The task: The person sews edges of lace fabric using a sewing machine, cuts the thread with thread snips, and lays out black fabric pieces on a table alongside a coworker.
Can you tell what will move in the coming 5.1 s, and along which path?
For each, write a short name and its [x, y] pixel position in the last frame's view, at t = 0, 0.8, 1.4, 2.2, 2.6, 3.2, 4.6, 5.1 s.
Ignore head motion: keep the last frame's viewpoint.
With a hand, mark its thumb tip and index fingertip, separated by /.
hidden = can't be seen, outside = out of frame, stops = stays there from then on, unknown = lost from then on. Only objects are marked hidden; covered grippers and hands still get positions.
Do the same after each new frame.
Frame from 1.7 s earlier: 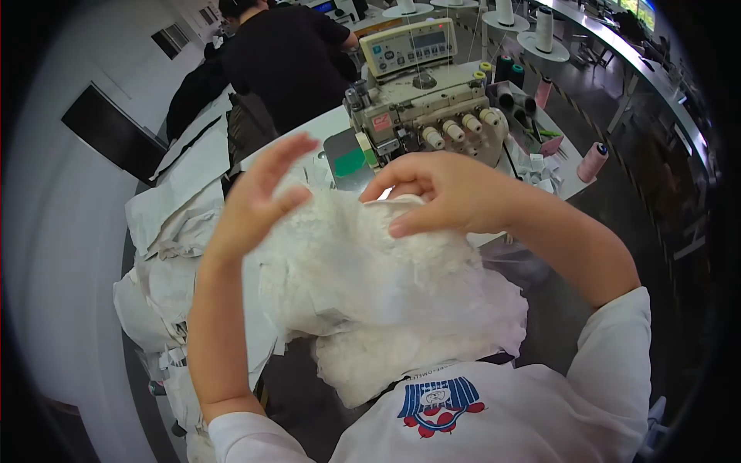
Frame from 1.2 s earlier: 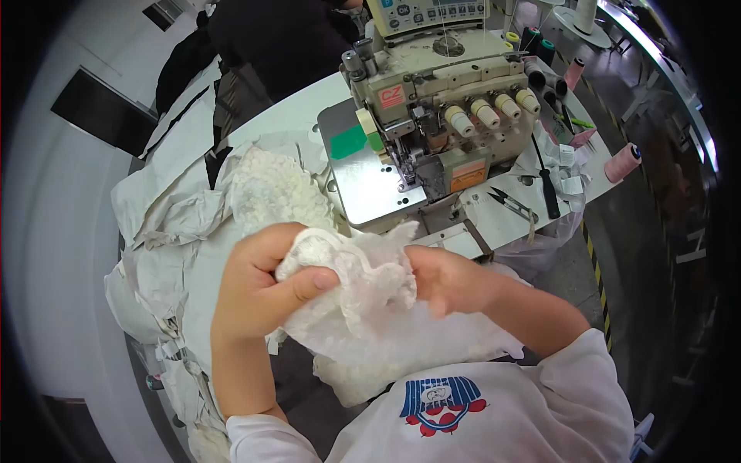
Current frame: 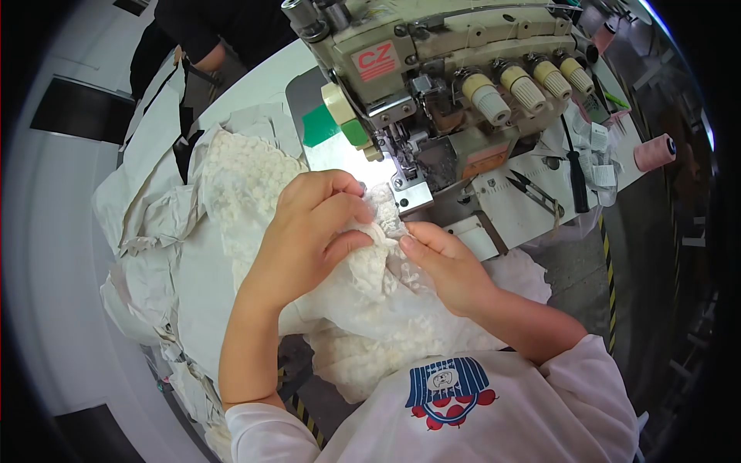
sheer white floral lace fabric: [368, 278] [345, 303] [378, 285] [372, 274] [372, 270] [378, 283] [412, 276] [411, 273]
left hand: [359, 244]/[363, 215] [293, 388]/[297, 377] [369, 206]/[363, 199] [369, 204]/[360, 198] [369, 199]/[359, 197] [376, 220]/[387, 190] [412, 227]/[411, 179] [403, 229]/[411, 185]
right hand: [403, 239]/[381, 235] [404, 231]/[378, 234] [412, 254]/[417, 247] [405, 270]/[426, 281] [400, 272]/[434, 283] [403, 271]/[434, 281] [435, 243]/[445, 254] [435, 254]/[433, 255]

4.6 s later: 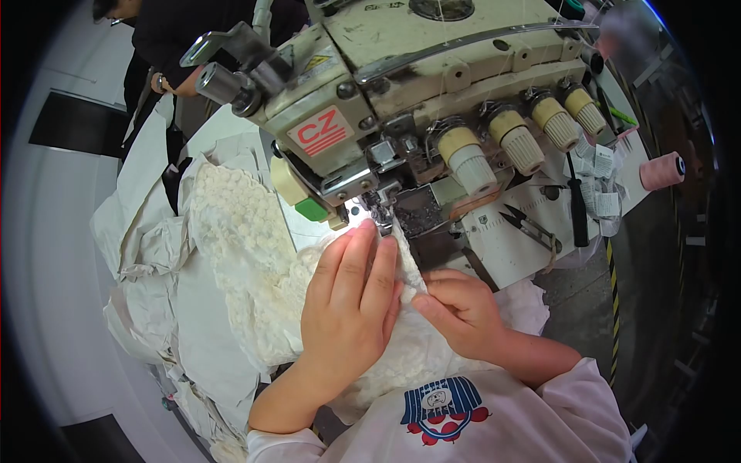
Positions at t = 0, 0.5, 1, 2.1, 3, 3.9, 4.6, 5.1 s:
sheer white floral lace fabric: [388, 336] [388, 333] [382, 325] [370, 324] [373, 314] [334, 284] [353, 294] [372, 302]
left hand: [391, 283]/[386, 239] [380, 286]/[386, 245] [361, 271]/[358, 237] [404, 312]/[400, 263] [375, 280]/[387, 250] [263, 284]/[235, 242] [393, 288]/[394, 241] [375, 283]/[387, 248]
right hand: [413, 302]/[426, 308] [413, 312]/[413, 309] [411, 314]/[405, 306] [407, 313]/[419, 318] [406, 316]/[402, 310] [396, 338]/[388, 335] [410, 328]/[414, 336] [411, 314]/[415, 322]

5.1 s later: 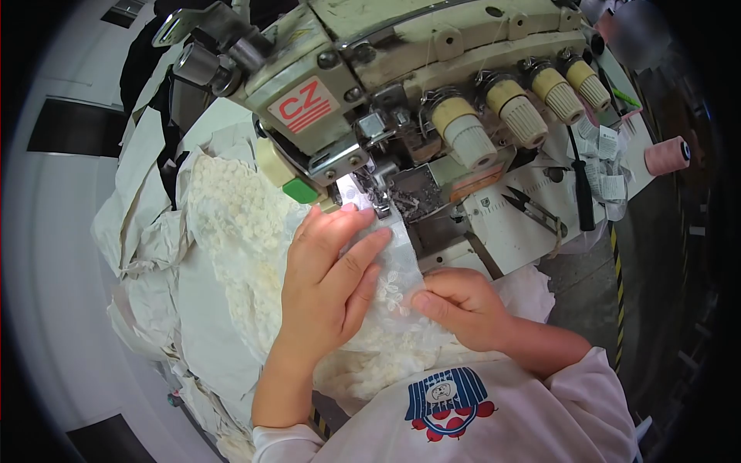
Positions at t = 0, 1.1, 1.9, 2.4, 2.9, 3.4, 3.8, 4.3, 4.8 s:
sheer white floral lace fabric: [370, 289] [367, 285] [333, 268] [345, 271] [344, 267] [345, 266] [313, 259] [328, 254] [340, 261]
left hand: [373, 269]/[383, 231] [364, 253]/[371, 223] [247, 270]/[231, 253] [390, 294]/[393, 256] [388, 294]/[394, 248] [312, 283]/[259, 233] [195, 273]/[185, 232] [385, 296]/[394, 255] [378, 282]/[389, 240]
right hand: [411, 302]/[416, 309] [409, 295]/[400, 297] [394, 334]/[414, 338] [417, 326]/[404, 326] [407, 318]/[406, 326] [421, 313]/[417, 307] [388, 325]/[365, 331] [401, 317]/[421, 331] [404, 303]/[424, 313]

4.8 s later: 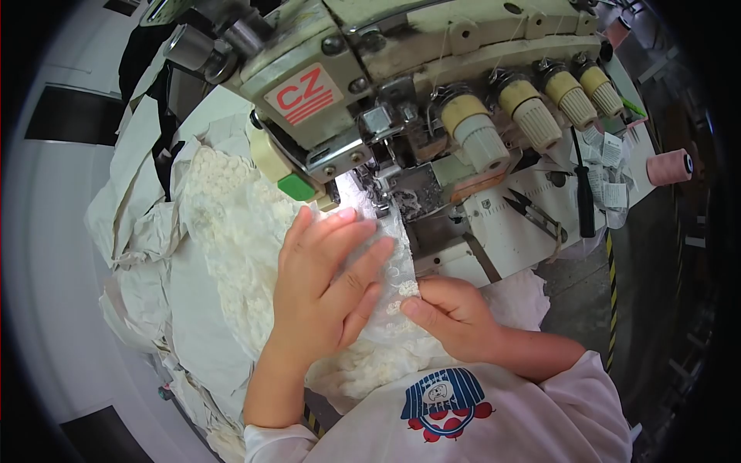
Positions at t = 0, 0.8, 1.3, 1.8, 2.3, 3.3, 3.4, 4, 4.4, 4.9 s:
sheer white floral lace fabric: [336, 260] [336, 257] [348, 270] [335, 258] [342, 293] [349, 298] [348, 300] [366, 374] [379, 366] [385, 364]
left hand: [375, 283]/[388, 240] [373, 284]/[388, 246] [361, 256]/[376, 224] [419, 359]/[397, 351] [361, 355]/[370, 349] [418, 385]/[415, 379] [404, 386]/[403, 380] [373, 445]/[351, 444] [420, 437]/[431, 436] [428, 437]/[443, 437]
right hand: [400, 306]/[420, 316] [399, 300]/[420, 309] [405, 287]/[386, 284] [421, 374]/[413, 346] [433, 381]/[419, 357] [459, 357]/[436, 349] [442, 369]/[431, 358] [439, 424]/[424, 403] [432, 431]/[418, 409] [433, 445]/[416, 427]

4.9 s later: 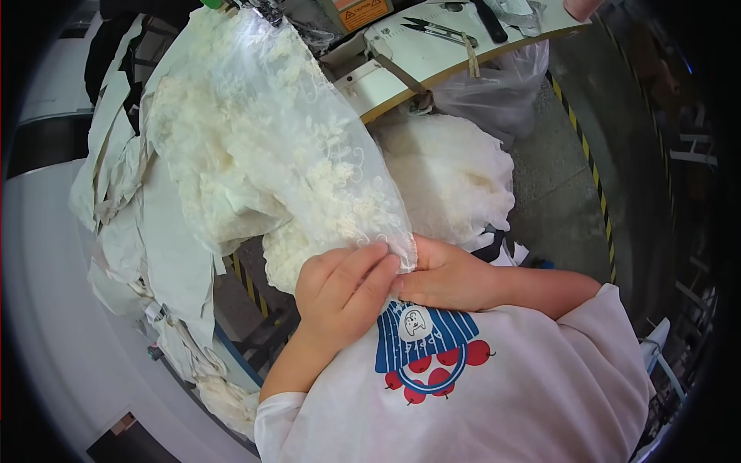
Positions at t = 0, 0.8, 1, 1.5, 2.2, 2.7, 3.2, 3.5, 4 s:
sheer white floral lace fabric: [295, 145] [285, 139] [281, 139] [275, 119] [261, 95] [250, 77] [253, 68] [258, 89] [247, 75]
left hand: [383, 274]/[394, 254] [391, 269]/[392, 247] [385, 266]/[391, 242] [279, 191]/[258, 169] [255, 94]/[250, 61] [290, 79]/[303, 56] [291, 73]/[297, 51] [280, 75]/[281, 49] [299, 73]/[288, 30]
right hand: [391, 284]/[364, 261] [407, 266]/[359, 234] [388, 226]/[357, 233] [336, 134]/[327, 145] [322, 161]/[316, 173] [322, 155]/[322, 169] [324, 157]/[320, 172] [328, 162]/[319, 177] [327, 153]/[317, 169]

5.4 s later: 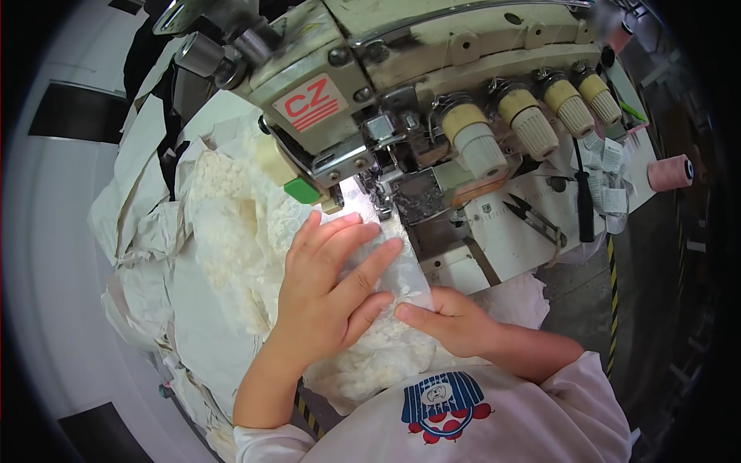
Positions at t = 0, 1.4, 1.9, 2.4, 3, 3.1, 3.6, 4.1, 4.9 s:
sheer white floral lace fabric: [324, 243] [329, 250] [325, 242] [322, 241] [324, 243] [330, 237] [340, 261] [338, 272] [314, 239]
left hand: [387, 294]/[396, 248] [249, 265]/[240, 227] [375, 303]/[391, 268] [394, 314]/[388, 266] [384, 290]/[383, 237] [381, 304]/[384, 264] [412, 359]/[412, 348] [417, 370]/[426, 353] [447, 383]/[446, 372]
right hand: [396, 311]/[373, 309] [399, 307]/[385, 314] [396, 315]/[383, 303] [399, 315]/[372, 319] [406, 295]/[375, 298] [425, 289]/[382, 299] [459, 313]/[396, 317] [419, 362]/[397, 341] [410, 350]/[396, 350]

